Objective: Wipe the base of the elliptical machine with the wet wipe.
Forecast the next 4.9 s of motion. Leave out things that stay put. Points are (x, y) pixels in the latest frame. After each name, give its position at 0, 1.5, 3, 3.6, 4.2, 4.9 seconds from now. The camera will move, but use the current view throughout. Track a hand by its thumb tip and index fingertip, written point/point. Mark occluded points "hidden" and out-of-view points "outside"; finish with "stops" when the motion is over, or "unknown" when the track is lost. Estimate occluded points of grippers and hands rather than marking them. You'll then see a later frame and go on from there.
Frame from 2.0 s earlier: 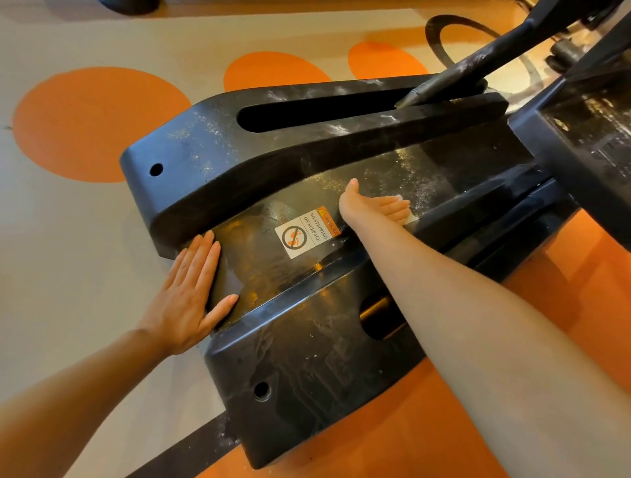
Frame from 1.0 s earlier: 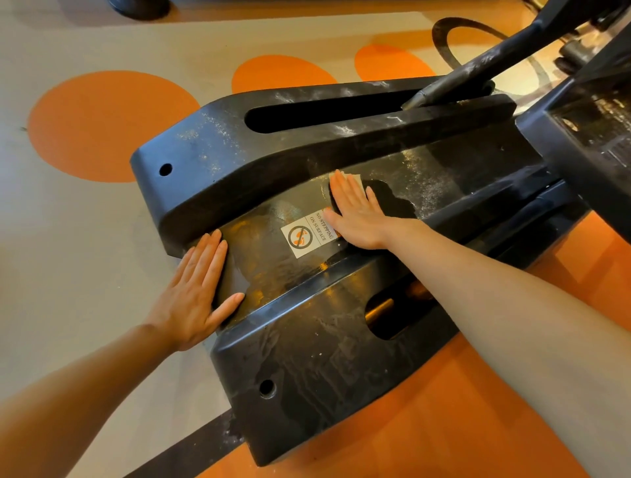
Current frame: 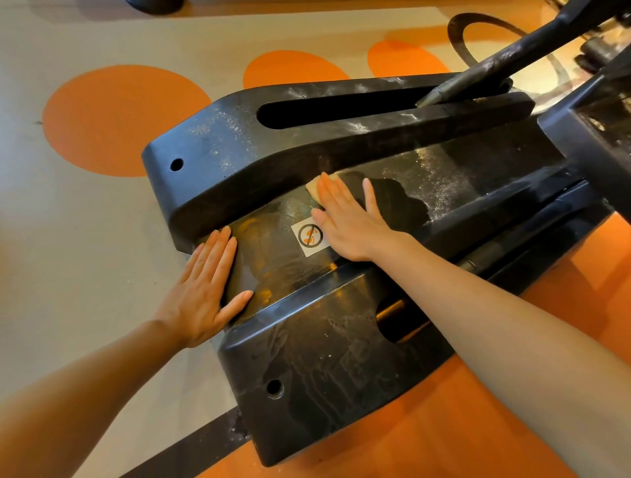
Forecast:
white wet wipe: (318, 187) (359, 180) (366, 185) (391, 166) (381, 168) (398, 160)
right hand: (315, 208)/(319, 177) (321, 198)/(344, 170) (350, 208)/(354, 181) (375, 180)/(381, 163) (372, 187)/(373, 165) (382, 178)/(387, 158)

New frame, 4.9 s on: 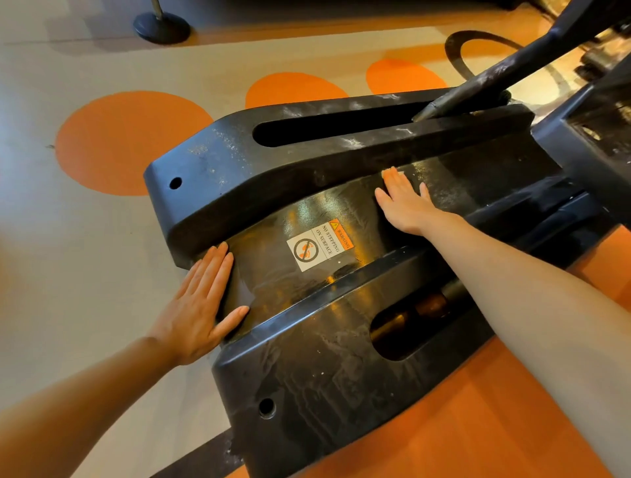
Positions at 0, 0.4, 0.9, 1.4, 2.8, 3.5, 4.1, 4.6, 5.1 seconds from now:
white wet wipe: (394, 173) (400, 173) (403, 179) (407, 186) (440, 225) (442, 223) (439, 212) (438, 195) (423, 172)
right hand: (379, 191)/(384, 172) (383, 186)/(390, 170) (387, 197)/(393, 177) (396, 198)/(400, 182) (418, 222)/(434, 224) (419, 218)/(437, 221) (394, 216)/(426, 217) (390, 198)/(430, 192) (386, 170)/(411, 169)

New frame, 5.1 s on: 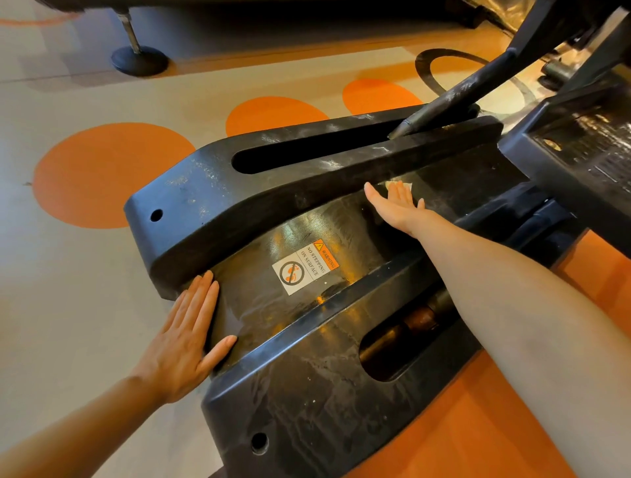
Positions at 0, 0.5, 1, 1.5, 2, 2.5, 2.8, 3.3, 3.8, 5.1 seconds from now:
white wet wipe: (401, 188) (384, 186) (342, 200) (300, 225) (307, 263) (387, 252) (468, 243) (479, 203) (434, 186) (419, 175)
left hand: (232, 335)/(215, 281) (231, 335)/(213, 281) (231, 338)/(212, 278) (238, 332)/(228, 276) (288, 290)/(272, 237) (387, 282)/(340, 235) (509, 237)/(405, 208) (489, 224)/(444, 186) (423, 207)/(400, 184) (408, 211)/(390, 182)
right hand: (365, 188)/(390, 185) (345, 197)/(368, 184) (334, 220)/(328, 198) (314, 244)/(289, 225) (329, 259)/(300, 248) (419, 272)/(376, 240) (516, 265)/(454, 225) (496, 223)/(465, 190) (446, 191)/(431, 176) (408, 189)/(404, 172)

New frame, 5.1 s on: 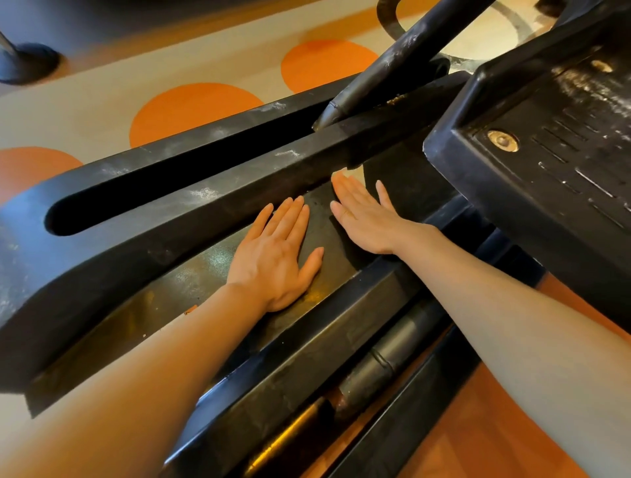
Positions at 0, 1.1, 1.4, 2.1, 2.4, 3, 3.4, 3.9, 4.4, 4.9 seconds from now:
white wet wipe: (351, 178) (346, 194) (357, 202) (380, 234) (395, 221) (412, 205) (398, 201) (386, 178) (336, 178) (347, 174)
right hand: (335, 202)/(334, 175) (353, 212)/(353, 182) (362, 218)/(365, 188) (354, 272)/(374, 261) (370, 237)/(386, 238) (368, 225)/(408, 209) (351, 222)/(389, 200) (349, 202)/(383, 179) (339, 200)/(336, 175) (344, 203)/(346, 174)

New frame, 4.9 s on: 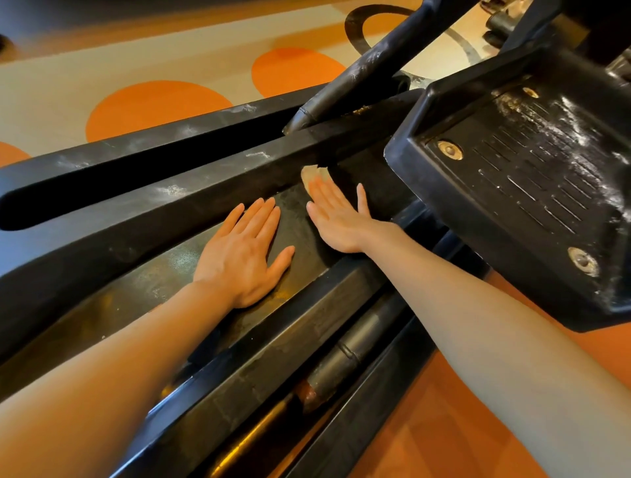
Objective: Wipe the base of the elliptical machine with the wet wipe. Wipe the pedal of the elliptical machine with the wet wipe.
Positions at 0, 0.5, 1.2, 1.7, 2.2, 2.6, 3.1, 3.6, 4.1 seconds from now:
white wet wipe: (315, 177) (321, 184) (326, 255) (321, 279) (361, 355) (462, 415) outside outside outside
left hand: (294, 243)/(278, 198) (291, 242)/(276, 200) (282, 247)/(266, 212) (280, 274)/(266, 236) (328, 338)/(308, 279) (435, 391)/(375, 283) unknown
right hand: (313, 204)/(314, 177) (313, 211)/(318, 185) (339, 268)/(323, 266) (354, 302)/(328, 272) (396, 369)/(369, 359) (514, 422)/(475, 384) outside outside outside

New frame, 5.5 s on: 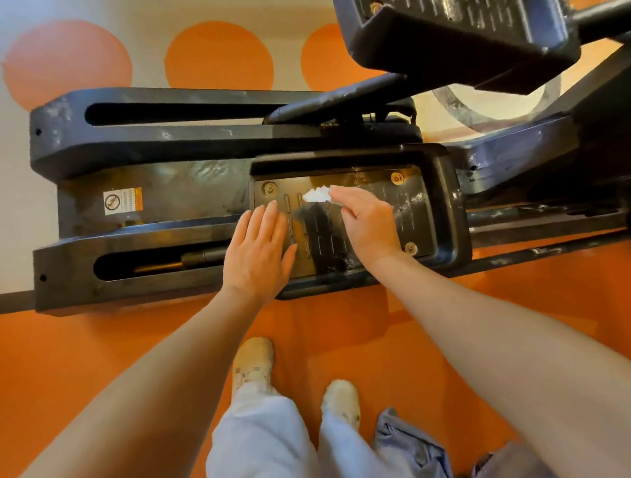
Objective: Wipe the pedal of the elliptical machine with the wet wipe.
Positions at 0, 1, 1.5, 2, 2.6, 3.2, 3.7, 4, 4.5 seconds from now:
white wet wipe: (317, 195) (275, 181) (288, 180) (322, 177) (343, 175) (369, 172) (372, 173) (362, 173) (376, 170)
left hand: (294, 244)/(278, 210) (288, 219)/(266, 177) (289, 221)/(266, 178) (290, 220)/(269, 177) (303, 210)/(280, 174) (306, 212)/(287, 174) (306, 213)/(291, 174) (310, 214)/(308, 175) (313, 214)/(323, 179)
right hand: (342, 205)/(332, 188) (282, 210)/(269, 179) (292, 209)/(289, 176) (311, 202)/(317, 171) (333, 188)/(339, 164) (350, 190)/(364, 166) (332, 185)/(366, 168) (337, 187)/(357, 166) (341, 178)/(374, 165)

